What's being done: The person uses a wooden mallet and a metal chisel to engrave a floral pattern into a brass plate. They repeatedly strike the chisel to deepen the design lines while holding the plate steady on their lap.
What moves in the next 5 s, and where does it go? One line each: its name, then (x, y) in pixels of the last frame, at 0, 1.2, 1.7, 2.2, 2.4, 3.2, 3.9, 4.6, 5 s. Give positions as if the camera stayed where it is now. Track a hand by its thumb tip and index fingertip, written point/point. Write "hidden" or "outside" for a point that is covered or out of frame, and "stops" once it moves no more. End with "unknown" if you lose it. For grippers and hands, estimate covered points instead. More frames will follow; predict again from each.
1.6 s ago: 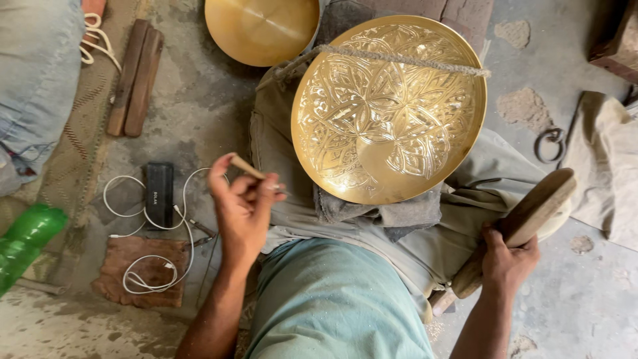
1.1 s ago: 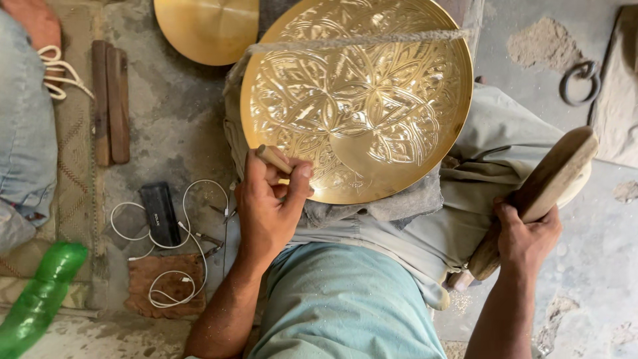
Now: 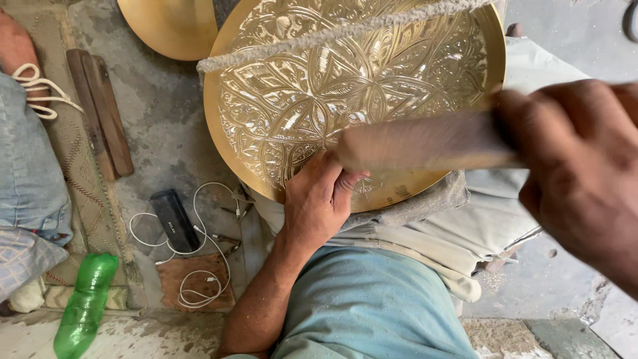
wooden mallet: (469, 138) (462, 132) (524, 94) (462, 144) (465, 142) (518, 103) (475, 175) (482, 125) (463, 148)
right hand: (529, 156)/(533, 84) (511, 154)/(490, 97) (524, 148)/(511, 100) (506, 150)/(495, 94) (502, 148)/(494, 89) (518, 159)/(517, 106) (532, 200)/(517, 141) (548, 152)/(528, 103) (523, 169)/(496, 124)

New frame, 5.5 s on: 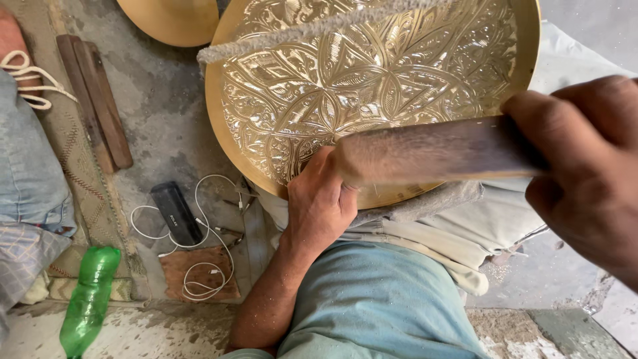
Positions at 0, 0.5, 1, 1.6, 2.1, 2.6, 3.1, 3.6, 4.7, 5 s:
wooden mallet: (469, 150) (489, 130) (496, 94) (462, 139) (526, 92) (484, 106) (464, 158) (469, 170) (456, 140) (470, 124)
left hand: (367, 169)/(354, 150) (361, 167)/(353, 153) (368, 166)/(355, 153) (360, 169)/(350, 146) (364, 167)/(351, 157) (363, 170)/(351, 156) (363, 174)/(352, 152) (356, 179)/(355, 151) (357, 167)/(347, 156) (360, 166)/(347, 153)
right hand: (548, 166)/(523, 99) (539, 157)/(514, 101) (509, 145)/(503, 83) (547, 158)/(514, 97) (538, 144)/(498, 99) (540, 158)/(512, 83) (541, 172)/(520, 110) (545, 198)/(522, 137) (542, 136)/(505, 88) (536, 131)/(495, 82)

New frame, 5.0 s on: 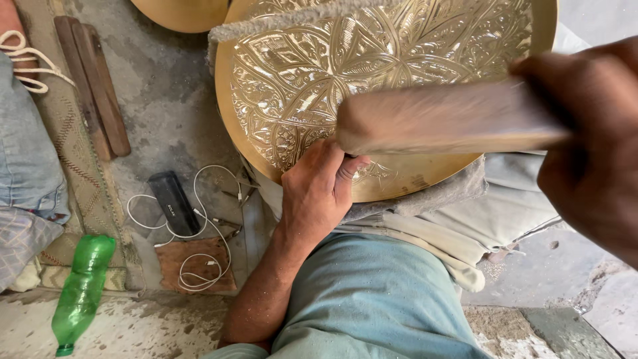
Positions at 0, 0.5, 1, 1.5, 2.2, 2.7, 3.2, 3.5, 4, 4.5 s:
wooden mallet: (478, 117) (472, 116) (534, 79) (464, 129) (484, 116) (453, 140) (521, 107) (555, 86) (464, 137) (467, 139)
right hand: (544, 125)/(506, 74) (527, 119)/(479, 78) (546, 132)/(511, 81) (532, 124)/(514, 55) (530, 157)/(503, 102) (528, 149)/(514, 84) (530, 153)/(529, 82) (538, 142)/(523, 82) (526, 148)/(519, 83) (523, 154)/(509, 104)

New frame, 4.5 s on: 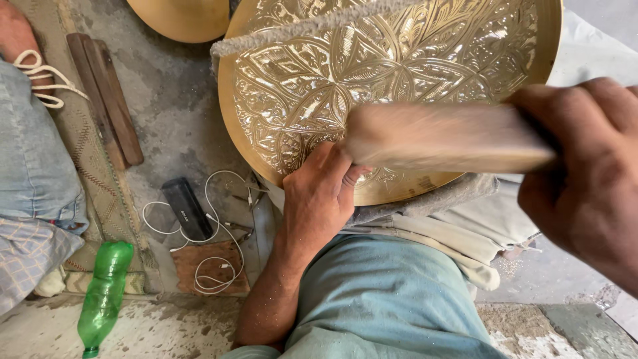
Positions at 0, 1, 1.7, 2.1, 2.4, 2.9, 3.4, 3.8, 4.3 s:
wooden mallet: (474, 138) (614, 81) (542, 114) (548, 97) (519, 125) (514, 133) (517, 126) (513, 108) (524, 128)
metal chisel: hidden (389, 148) (405, 153) (404, 154) hidden hidden hidden (400, 158) (400, 158)
engraved brass plate: (388, 66) (442, 53) stops
left hand: (367, 163)/(361, 142) (410, 159)/(395, 140) (416, 164)/(404, 141) (415, 164)/(407, 145) (416, 164)/(402, 141) (412, 164)/(400, 138) (413, 161)/(399, 143) (417, 164)/(402, 150) (415, 165)/(401, 149)
right hand: (533, 150)/(516, 100) (577, 132)/outside (626, 143)/(594, 76) (610, 130)/(591, 64) (602, 125)/(568, 69) (612, 132)/(578, 76) (600, 121)/(568, 88) (605, 125)/(586, 58) (603, 129)/(565, 76)

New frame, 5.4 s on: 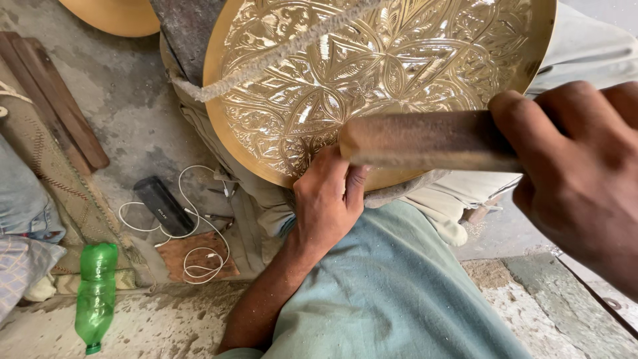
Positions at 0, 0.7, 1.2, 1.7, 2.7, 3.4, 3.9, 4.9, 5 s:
wooden mallet: (459, 141) (457, 105) (455, 152) (470, 145) (464, 65) (463, 134) (627, 82) (503, 75) (513, 65)
metal chisel: (357, 152) (354, 150) hidden hidden (350, 144) (299, 167) (256, 187) (393, 126) (397, 124)
left hand: (367, 161)/(355, 148) (368, 160)/(355, 148) (359, 162)/(353, 143) (361, 159)/(353, 141) (364, 157)/(350, 140) (360, 157)/(347, 141) (285, 188)/(270, 178) (403, 143)/(397, 123) (403, 143)/(399, 121)
right hand: (527, 150)/(501, 107) (534, 131)/(503, 84) (537, 163)/(520, 104) (549, 163)/(518, 118) (522, 105)/(494, 58) (515, 129)/(498, 96) (541, 137)/(579, 129) (496, 147)/(566, 99) (486, 148)/(549, 112)

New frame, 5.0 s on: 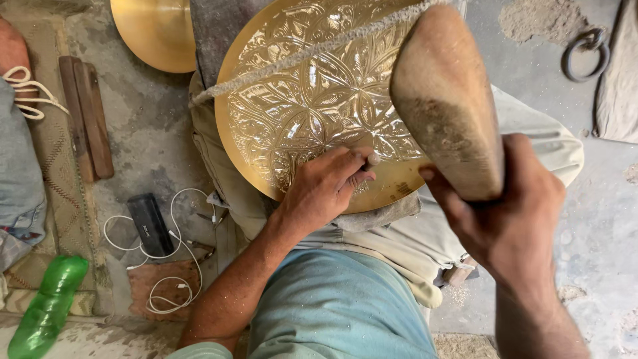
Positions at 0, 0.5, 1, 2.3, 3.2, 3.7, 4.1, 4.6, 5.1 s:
wooden mallet: (451, 115) (422, 142) (434, 165) (424, 142) (379, 140) (436, 121) (424, 161) (429, 147) (450, 166)
metal chisel: (369, 161) (369, 163) hidden (356, 161) (349, 163) (346, 163) (345, 170) (351, 166) (337, 165)
left hand: (373, 178)/(370, 158) (374, 177)/(373, 157) (374, 176)/(374, 159) (361, 169)/(360, 156) (352, 173)/(346, 163) (352, 175)/(348, 158) (350, 177)/(348, 163) (350, 180)/(353, 162) (342, 182)/(338, 162)
right hand: (435, 179)/(481, 153) (464, 176)/(478, 163) (463, 169)/(474, 151) (451, 177)/(476, 160) (442, 165)/(448, 131) (457, 174)/(478, 128) (468, 174)/(461, 132) (471, 181)/(462, 146) (503, 195)/(485, 140)

